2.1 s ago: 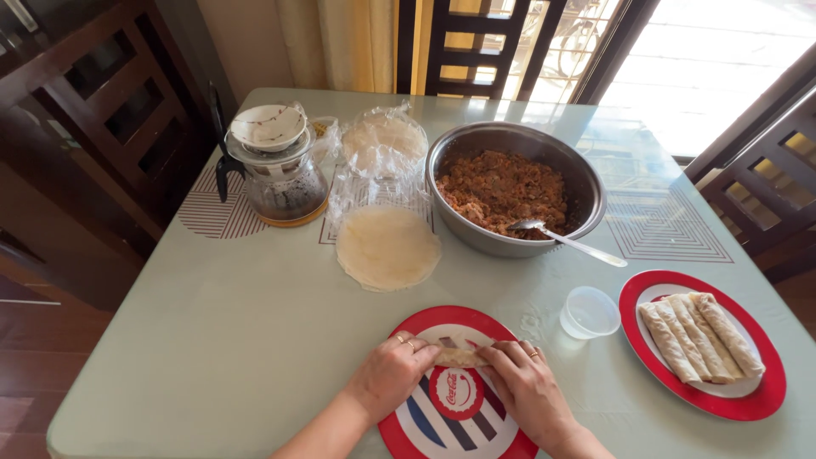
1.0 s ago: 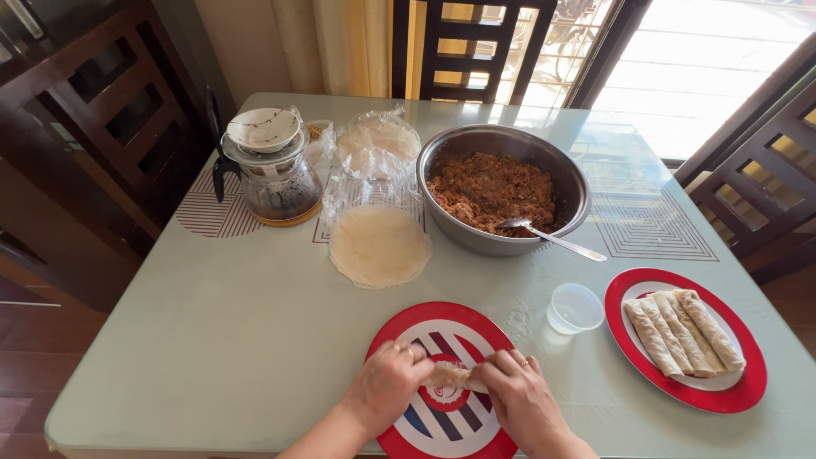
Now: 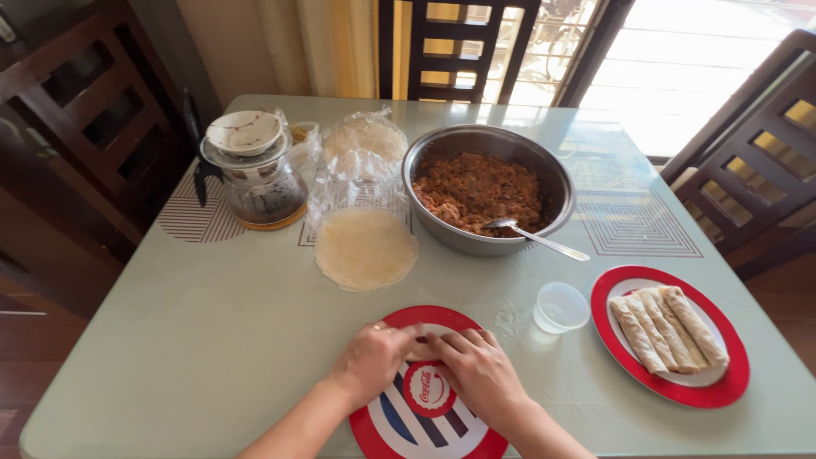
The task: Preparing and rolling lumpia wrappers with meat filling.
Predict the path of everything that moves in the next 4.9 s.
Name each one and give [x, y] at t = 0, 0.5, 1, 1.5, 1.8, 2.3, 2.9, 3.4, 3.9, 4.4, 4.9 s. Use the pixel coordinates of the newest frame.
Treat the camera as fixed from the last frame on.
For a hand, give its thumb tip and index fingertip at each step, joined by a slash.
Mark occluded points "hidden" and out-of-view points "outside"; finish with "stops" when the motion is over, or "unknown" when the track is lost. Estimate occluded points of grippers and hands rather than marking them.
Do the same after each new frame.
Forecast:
rolled lumpia: [426, 351] [557, 349] [661, 336] [647, 330] [681, 326] stops
thin round lumpia wrapper: hidden hidden hidden hidden hidden [397, 251] [371, 260] [366, 252] [390, 196] [443, 273] [395, 300]
left hand: [402, 349]/[423, 328] [533, 337]/[522, 324] [643, 322]/[630, 296] [625, 324]/[625, 305] [597, 330]/[601, 323] [373, 295]/[378, 273] [354, 287]/[354, 282] [353, 259]/[349, 252] [360, 273]/[369, 258] [411, 266]/[382, 172] [420, 249]/[417, 262]
right hand: [441, 368]/[432, 334] [549, 355]/[546, 355] [670, 325]/[665, 322] [653, 322]/[661, 313] [611, 324]/[609, 312] [420, 403]/[409, 355] [397, 325]/[390, 302] [379, 267]/[372, 253] [409, 157]/[405, 143] [438, 211]/[431, 209] [432, 287]/[442, 268]

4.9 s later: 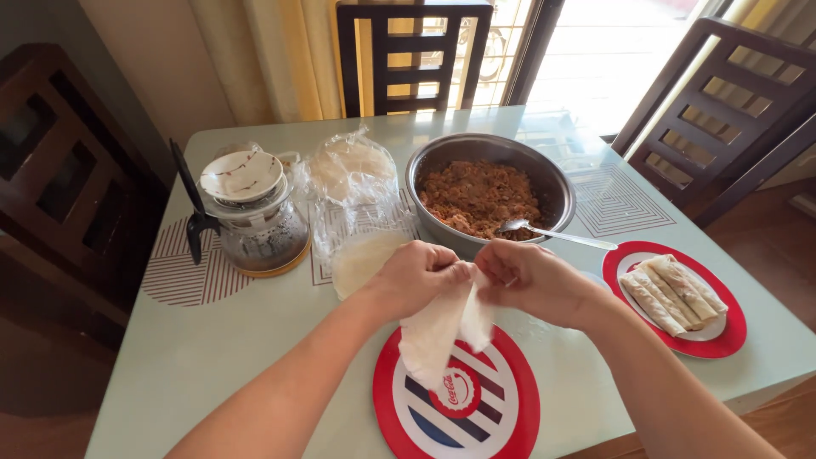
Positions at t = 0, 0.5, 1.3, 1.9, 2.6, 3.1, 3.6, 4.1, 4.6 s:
thin round lumpia wrapper: [441, 321] [466, 372] [447, 381] [452, 400] [449, 388] stops
metal spoon: [553, 235] [553, 235] [553, 235] [553, 235] [519, 201] [514, 208] [499, 219] [526, 214] [517, 374]
spoonful of meat filling: hidden hidden hidden hidden hidden hidden [455, 204] [477, 195] [454, 369]
left hand: [468, 270]/[459, 281] [463, 334]/[451, 322] [435, 420]/[440, 425] [454, 440]/[446, 419] [466, 259]/[435, 237] [467, 259]/[435, 237] [466, 260]/[434, 239] [452, 262]/[427, 226] [398, 367]/[400, 349]
right hand: [480, 302]/[481, 282] [505, 321]/[495, 316] [509, 418]/[503, 412] [516, 410]/[493, 397] [534, 210]/[515, 201] [540, 218]/[510, 215] [512, 224]/[499, 222] [540, 218]/[524, 218] [552, 383]/[516, 375]

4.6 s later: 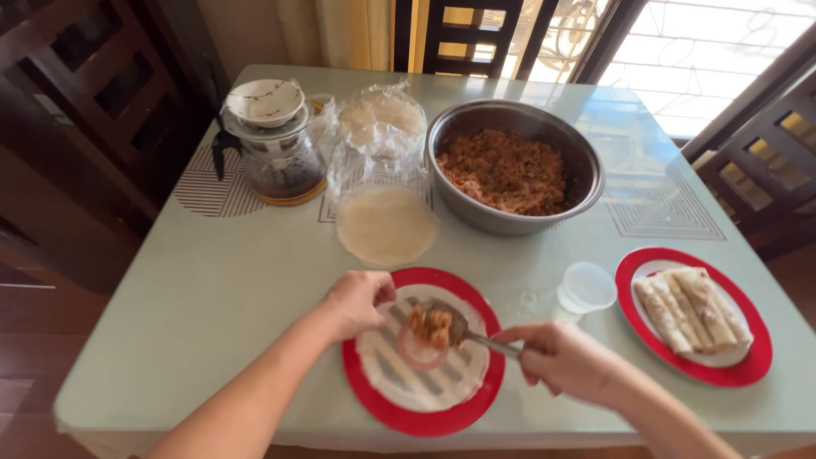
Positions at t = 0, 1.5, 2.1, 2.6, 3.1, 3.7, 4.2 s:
metal spoon: [488, 342] [474, 366] [489, 342] [482, 350] [501, 310] [547, 208] [466, 356]
spoonful of meat filling: [432, 326] [414, 357] [422, 349] [420, 351] stops
left hand: [381, 312]/[387, 298] [387, 370]/[397, 313] [385, 370]/[395, 312] [383, 373]/[396, 312] [386, 361]/[396, 307] [377, 360]/[396, 313] [377, 366]/[389, 317]
right hand: [524, 360]/[492, 346] [518, 391]/[490, 360] [518, 362]/[501, 344] [523, 362]/[497, 346] [532, 332]/[516, 325] [565, 226]/[552, 210] [488, 372]/[468, 348]

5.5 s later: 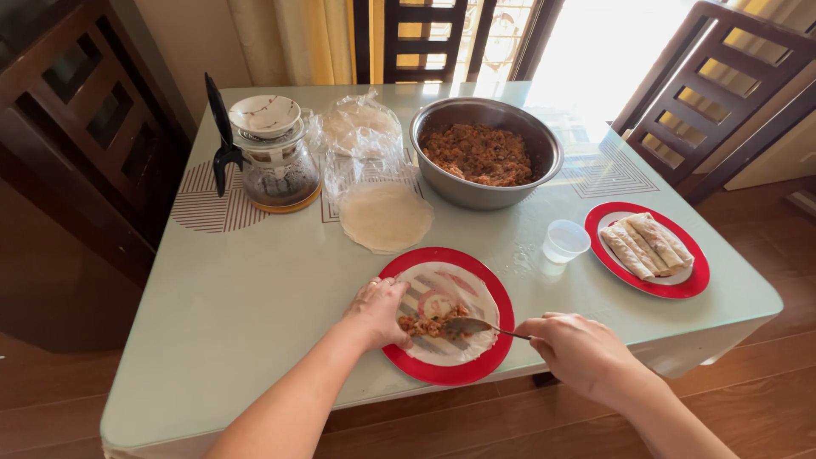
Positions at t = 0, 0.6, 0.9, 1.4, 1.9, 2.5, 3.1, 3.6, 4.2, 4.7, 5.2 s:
metal spoon: [502, 331] [506, 318] [513, 319] [518, 301] [506, 330] [540, 184] [496, 285] [514, 326] [484, 331] [525, 176] [521, 187]
spoonful of meat filling: [432, 326] [441, 328] [441, 328] [441, 328] [441, 330] [442, 329] [442, 329] [442, 329] [444, 332] [459, 333] [459, 333]
left hand: [409, 348]/[407, 287] [406, 350]/[409, 287] [407, 349]/[408, 286] [408, 347]/[409, 289] [406, 349]/[410, 287] [402, 348]/[409, 287] [407, 349]/[410, 289] [412, 349]/[411, 285] [409, 350]/[409, 284] [427, 338]/[419, 308] [443, 380]/[440, 363]
right hand: [539, 342]/[516, 330] [535, 327]/[520, 318] [551, 331]/[527, 324] [552, 311]/[538, 302] [539, 338]/[526, 336] [565, 204]/[550, 194] [532, 302]/[512, 290] [552, 349]/[531, 335] [526, 345]/[499, 329] [537, 183]/[529, 173] [492, 238]/[487, 230]

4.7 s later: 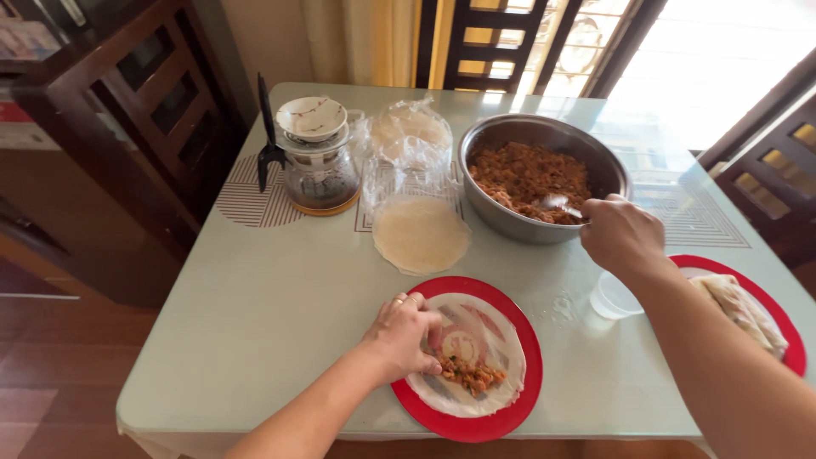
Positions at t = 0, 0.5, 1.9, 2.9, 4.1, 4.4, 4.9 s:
thin round lumpia wrapper: [464, 354] [461, 355] [457, 351] [466, 365] [458, 366] [458, 371] [462, 363]
left hand: [436, 373]/[433, 339] [446, 423]/[445, 403] [436, 332]/[456, 329] [439, 387]/[443, 374] [439, 413]/[448, 390] [432, 401]/[435, 386] [435, 366]/[431, 361]
right hand: [589, 222]/[583, 209] [526, 277]/[522, 266] [450, 371]/[429, 352] [499, 343]/[510, 332] [469, 416]/[464, 392] [478, 414]/[482, 396] [484, 383]/[486, 377]

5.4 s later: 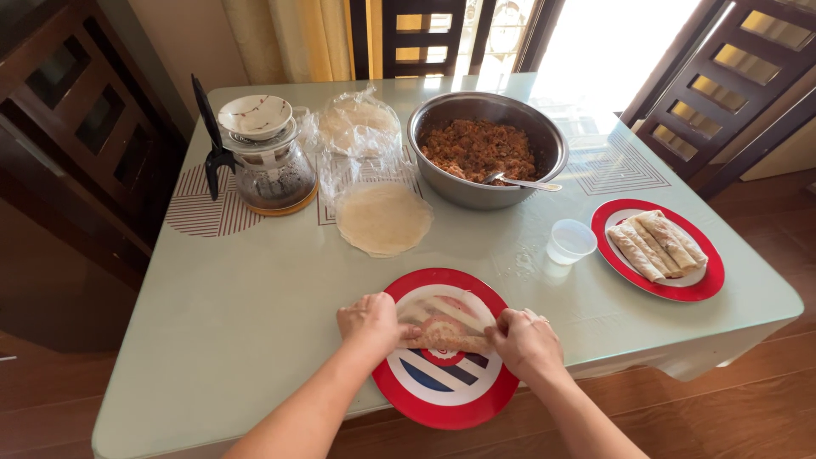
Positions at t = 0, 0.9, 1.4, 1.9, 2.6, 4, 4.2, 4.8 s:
left hand: [419, 336]/[391, 322] [408, 311]/[397, 314] [390, 336]/[387, 328] [407, 321]/[407, 321] [407, 349]/[415, 346] [411, 360]/[421, 344] [411, 357]/[418, 344] [404, 356]/[415, 351]
right hand: [488, 329]/[501, 330] [498, 325]/[500, 324] [489, 338]/[496, 331] [481, 333]/[486, 324] [479, 344]/[474, 333] [478, 363]/[464, 346] [472, 360]/[463, 345] [479, 361]/[461, 350]

